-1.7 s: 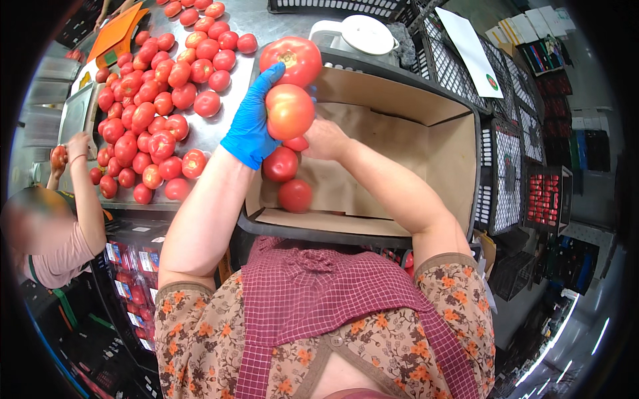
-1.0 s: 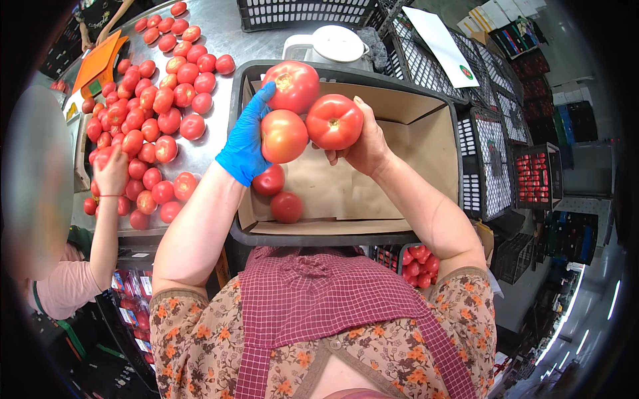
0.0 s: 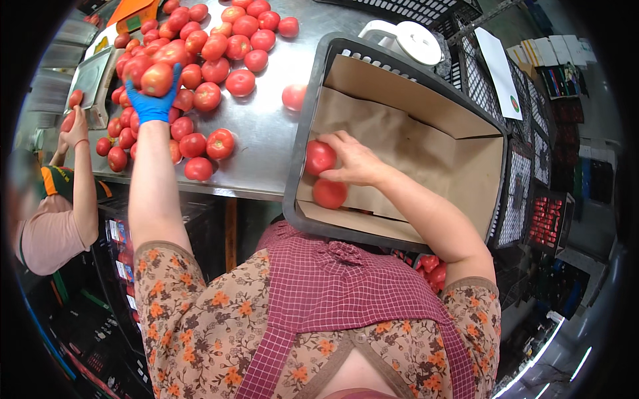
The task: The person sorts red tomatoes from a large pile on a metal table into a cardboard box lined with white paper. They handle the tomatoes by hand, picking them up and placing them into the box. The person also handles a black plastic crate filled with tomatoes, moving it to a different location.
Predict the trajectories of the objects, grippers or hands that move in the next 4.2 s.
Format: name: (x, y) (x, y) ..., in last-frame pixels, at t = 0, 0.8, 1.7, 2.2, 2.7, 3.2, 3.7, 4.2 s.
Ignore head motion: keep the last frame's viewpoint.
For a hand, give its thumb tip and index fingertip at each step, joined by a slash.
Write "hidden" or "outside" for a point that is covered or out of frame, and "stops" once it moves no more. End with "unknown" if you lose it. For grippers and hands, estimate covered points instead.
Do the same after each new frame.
red tomato: (318, 158) (377, 131) (355, 120) (364, 176) (205, 119) hidden hidden hidden
red tomato: (329, 192) (329, 192) (397, 135) (403, 132) (202, 82) hidden hidden hidden
brown paper sheet: (389, 160) (389, 160) (389, 160) (389, 160) (389, 160) (381, 167) (385, 177) (386, 175)
left hand: (130, 74)/(154, 60) (379, 163)/(386, 98) (347, 71)/(361, 88) (406, 142)/(408, 123) (200, 89)/(213, 86) (242, 97)/(222, 76) (359, 159)/(353, 126) (358, 160)/(353, 132)
right hand: (327, 175)/(322, 138) (388, 109)/(350, 125) (420, 111)/(378, 127) (427, 113)/(396, 131) (442, 176)/(456, 164) (434, 170)/(448, 156) (400, 155)/(409, 154) (398, 151)/(406, 148)

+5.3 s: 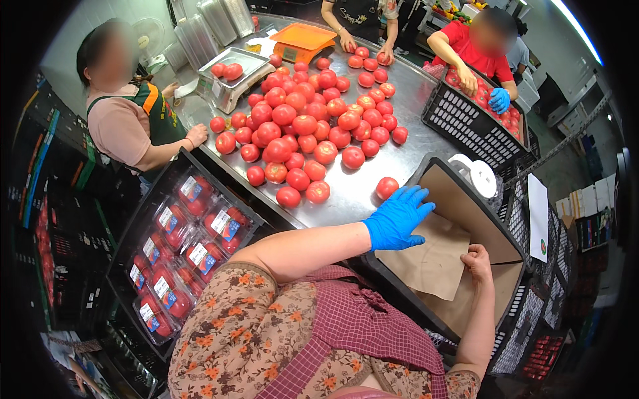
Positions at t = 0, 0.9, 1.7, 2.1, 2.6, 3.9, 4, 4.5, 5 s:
brown paper sheet: (427, 257) (486, 290) (492, 308) (495, 310) (459, 275) (456, 263) (459, 265) (504, 294) (552, 347)
left hand: (421, 237)/(431, 204) (415, 257)/(418, 235) (437, 276)/(431, 264) (438, 269)/(440, 264) (408, 226)/(411, 216) (413, 212)/(421, 190) (417, 210)/(426, 190) (433, 225)/(441, 206) (428, 224)/(428, 218)
right hand: (462, 257)/(467, 248) (508, 298)/(515, 288) (506, 311)/(510, 303) (505, 311)/(507, 305) (476, 292)/(491, 283) (458, 284)/(457, 278) (459, 282)/(459, 274) (517, 322)/(520, 306) (513, 370)/(519, 359)

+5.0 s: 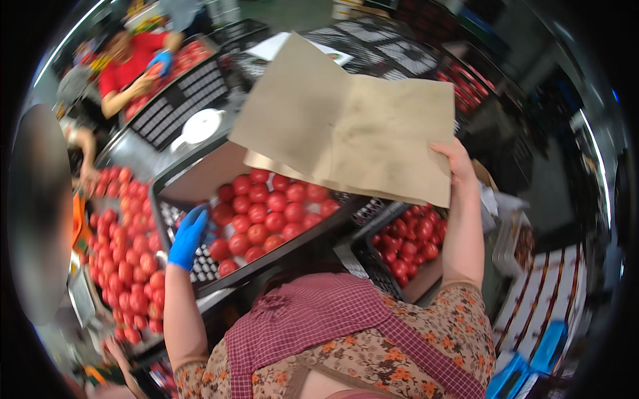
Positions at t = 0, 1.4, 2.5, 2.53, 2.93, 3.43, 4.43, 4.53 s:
brown paper sheet: (344, 128) (492, 178) hidden hidden hidden hidden hidden hidden
left hand: (206, 213)/(208, 205) (209, 230)/(204, 225) (244, 199)/(239, 182) (242, 199)/(238, 183) (243, 198)/(237, 179) (234, 180)/(227, 172) (181, 167)/(185, 164) (184, 166)/(187, 164)
right hand: (433, 144)/(425, 131) (479, 170)/(470, 172) (358, 138)/(350, 138) (354, 137)/(348, 136) (326, 37)/(328, 41) (285, 194)/(268, 173) (234, 219)/(222, 211) (236, 220)/(221, 208)

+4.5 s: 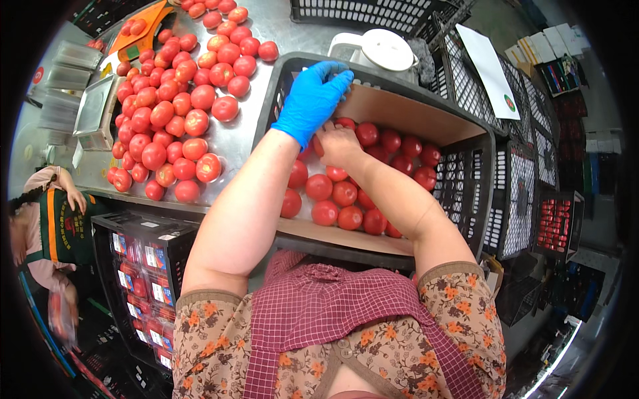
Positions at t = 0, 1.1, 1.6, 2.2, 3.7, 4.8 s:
red tomato: (319, 144) (353, 78) (362, 78) (349, 78) (374, 114) (487, 217)
red tomato: hidden hidden hidden (361, 137) (418, 122) (501, 234)
left hand: (350, 73)/(348, 71) (371, 92)/(350, 60) (362, 63)/(361, 62) (330, 55)/(353, 65) (373, 93)/(384, 98) (348, 82)/(367, 96)
right hand: (327, 153)/(321, 130) (312, 158)/(300, 141) (301, 151)/(297, 140) (366, 127)/(357, 125) (421, 134)/(415, 108) (506, 247)/(499, 218)

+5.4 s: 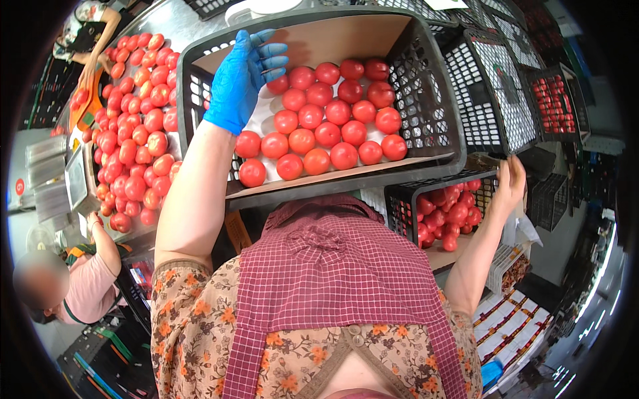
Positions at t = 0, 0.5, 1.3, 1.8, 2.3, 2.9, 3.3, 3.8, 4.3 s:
red tomato: (310, 116) (310, 116) (320, 105) (510, 149) hidden hidden hidden hidden hidden
red tomato: (248, 145) (248, 145) (248, 145) (248, 145) (248, 145) (248, 145) (243, 138) (263, 80) (256, 40)
left hand: (240, 34)/(272, 35) (246, 26)/(263, 32) (248, 20)/(267, 27) (236, 26)/(262, 26) (236, 26)/(257, 30) (229, 26)/(249, 33) (226, 24)/(247, 32) (229, 26)/(250, 24) (277, 66)/(261, 19)
right hand: (505, 164)/(513, 155) (322, 131)/(308, 118) (321, 114)/(308, 92) (507, 153)/(519, 142) (497, 125)/(504, 114) (268, 144)/(256, 129) (256, 151)/(246, 126) (283, 56)/(264, 87) (290, 22)/(254, 53)

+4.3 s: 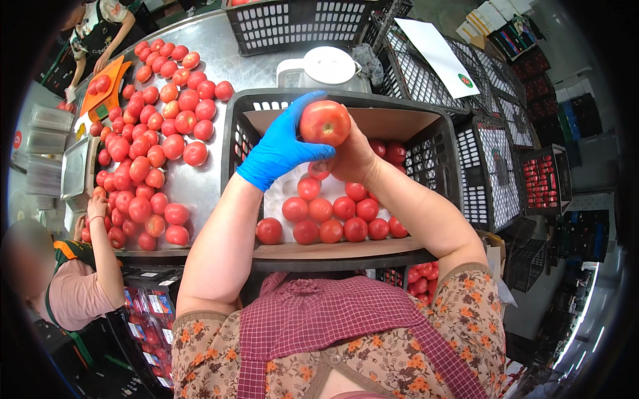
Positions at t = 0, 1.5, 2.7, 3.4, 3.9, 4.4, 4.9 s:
red tomato: (324, 124) (308, 104) hidden (370, 178) (492, 245) hidden hidden
red tomato: hidden (353, 159) (374, 155) (352, 159) (316, 128) (260, 109) (174, 194)
left hand: (332, 151)/(324, 96) (319, 113)/(304, 86) (358, 165)/(373, 141) (365, 153)/(367, 142) (311, 111)/(323, 109) (238, 88)/(263, 86) (152, 192)/(169, 176)
right hand: (346, 104)/(306, 125) (372, 161)/(343, 147) (362, 178)/(379, 122) (368, 177)/(381, 129) (491, 238)/(509, 236) (484, 228)/(471, 215) (486, 239)/(466, 201)

